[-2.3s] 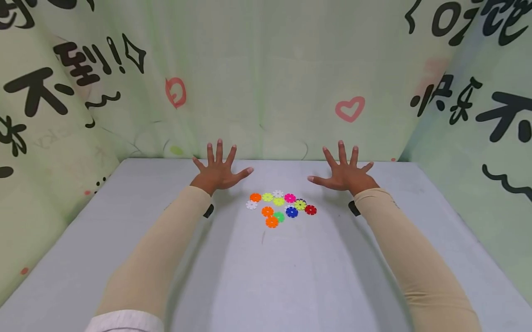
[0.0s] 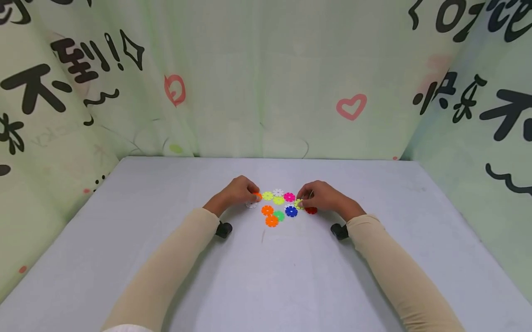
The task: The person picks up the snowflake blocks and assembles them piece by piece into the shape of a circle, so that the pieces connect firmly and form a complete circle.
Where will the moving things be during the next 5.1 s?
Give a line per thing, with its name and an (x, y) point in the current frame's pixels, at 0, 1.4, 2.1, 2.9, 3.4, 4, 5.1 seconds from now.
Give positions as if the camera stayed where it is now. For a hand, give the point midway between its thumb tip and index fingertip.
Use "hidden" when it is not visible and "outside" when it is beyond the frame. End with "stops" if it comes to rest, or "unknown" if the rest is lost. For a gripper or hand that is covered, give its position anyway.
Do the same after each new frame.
orange snowflake block: (257, 196) (263, 194) (274, 195) (276, 193) (275, 193) (271, 194) (266, 193)
yellow snowflake block: (299, 203) (301, 196) (290, 189) (285, 189) (281, 190) (279, 189) (273, 186)
left hand: (267, 195) (271, 190) (282, 191) (283, 188) (282, 189) (278, 188) (278, 184)
right hand: (305, 202) (306, 195) (297, 188) (291, 189) (289, 191) (295, 190) (303, 195)

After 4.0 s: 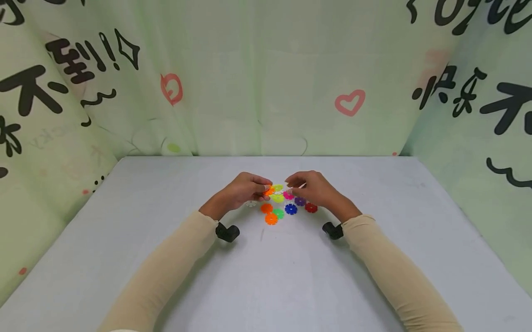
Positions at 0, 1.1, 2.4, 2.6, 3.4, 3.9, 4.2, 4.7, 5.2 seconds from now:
orange snowflake block: (270, 192) (264, 191) (267, 194) (266, 194) (267, 193) (264, 194) (263, 194) (261, 196) (259, 198)
yellow snowflake block: (278, 187) (272, 184) (276, 186) (274, 186) (275, 186) (273, 186) (271, 188) (267, 191) (263, 190)
purple snowflake block: (300, 201) (297, 195) (284, 184) (282, 183) (282, 182) (280, 182) (279, 183) (276, 182) (269, 182)
right hand: (294, 188) (302, 193) (292, 179) (290, 179) (291, 179) (289, 178) (290, 179) (296, 190) (296, 203)

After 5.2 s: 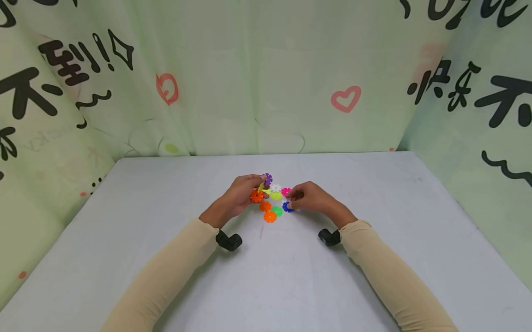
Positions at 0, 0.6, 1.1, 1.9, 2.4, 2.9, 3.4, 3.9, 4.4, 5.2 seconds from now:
orange snowflake block: (257, 196) (257, 202) (258, 203) (259, 204) (260, 203) (260, 203) (259, 205) (258, 208) (256, 212) (253, 212)
yellow snowflake block: (261, 188) (262, 193) (263, 194) (264, 195) (265, 193) (265, 194) (264, 195) (261, 199) (259, 201) (256, 203)
purple snowflake block: (267, 180) (269, 188) (270, 190) (271, 190) (272, 189) (270, 191) (270, 192) (266, 193) (266, 196) (261, 195)
blue snowflake block: (288, 207) (287, 202) (284, 196) (280, 187) (279, 185) (276, 187) (275, 188) (272, 189) (271, 190) (266, 192)
right hand: (294, 201) (293, 202) (291, 195) (289, 185) (288, 185) (288, 187) (287, 189) (297, 195) (291, 200) (293, 200)

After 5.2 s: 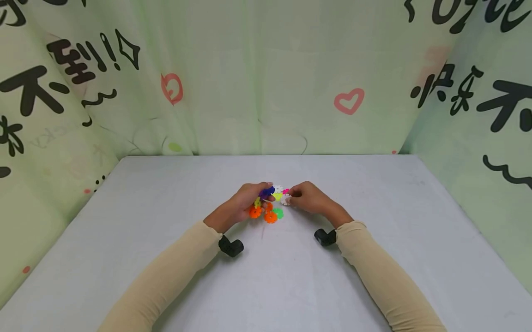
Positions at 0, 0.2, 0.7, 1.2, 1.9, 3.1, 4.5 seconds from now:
white snowflake block: (286, 200) (286, 196) (282, 187) (280, 186) (278, 185) (279, 190) (273, 191)
right hand: (294, 200) (294, 194) (291, 185) (288, 182) (288, 179) (288, 185) (292, 192)

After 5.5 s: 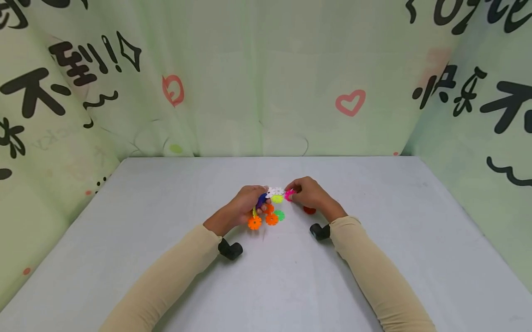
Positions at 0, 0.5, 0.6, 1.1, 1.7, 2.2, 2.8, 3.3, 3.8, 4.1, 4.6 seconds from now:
purple snowflake block: (260, 205) (261, 206) (261, 206) (263, 207) (263, 206) (261, 205) (261, 203) (263, 204) (260, 203) (256, 206) (249, 206)
blue snowflake block: (263, 198) (264, 200) (263, 199) (265, 201) (265, 201) (263, 200) (262, 198) (265, 199) (263, 196) (259, 199) (252, 200)
white snowflake block: (271, 193) (272, 194) (272, 194) (273, 195) (272, 195) (270, 194) (268, 192) (271, 193) (270, 190) (264, 191) (255, 191)
pink snowflake block: (289, 195) (286, 193) (287, 192) (284, 190) (278, 193) (277, 193) (276, 192) (277, 192) (277, 189) (273, 187) (262, 184)
right hand: (295, 194) (293, 191) (293, 191) (291, 189) (287, 190) (287, 190) (285, 193) (287, 191) (291, 186) (298, 189) (316, 196)

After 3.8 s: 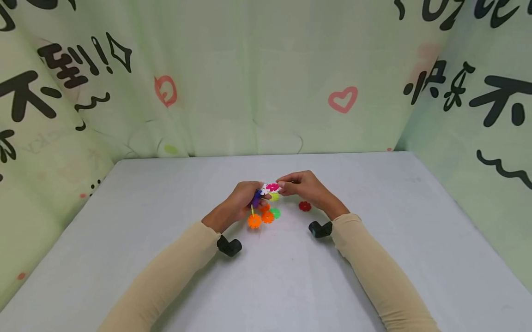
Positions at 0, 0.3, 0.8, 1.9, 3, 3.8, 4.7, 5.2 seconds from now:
orange snowflake block: (254, 220) (256, 223) (254, 219) (260, 225) (264, 231) (266, 229) (266, 229) (269, 222)
yellow snowflake block: (252, 210) (253, 213) (247, 211) (252, 216) (257, 221) (259, 219) (259, 219) (260, 215)
purple snowflake block: (255, 202) (251, 205) (244, 205) (246, 211) (252, 215) (253, 213) stops
blue snowflake block: (258, 195) (254, 198) (247, 199) (249, 205) (253, 208) (255, 205) (255, 207) (250, 203)
white snowflake block: (264, 189) (259, 189) (250, 190) (252, 195) (257, 199) (258, 199) (258, 200) (252, 196)
pink snowflake block: (272, 187) (267, 185) (257, 183) (258, 190) (266, 193) (266, 193) (265, 194) (260, 189)
red snowflake block: (304, 206) (304, 206) (304, 206) (298, 206) (283, 186) (272, 187) (270, 189) (262, 181)
right hand: (285, 184) (293, 187) (311, 193) (303, 206) (290, 183) (282, 184) (282, 187) (286, 183)

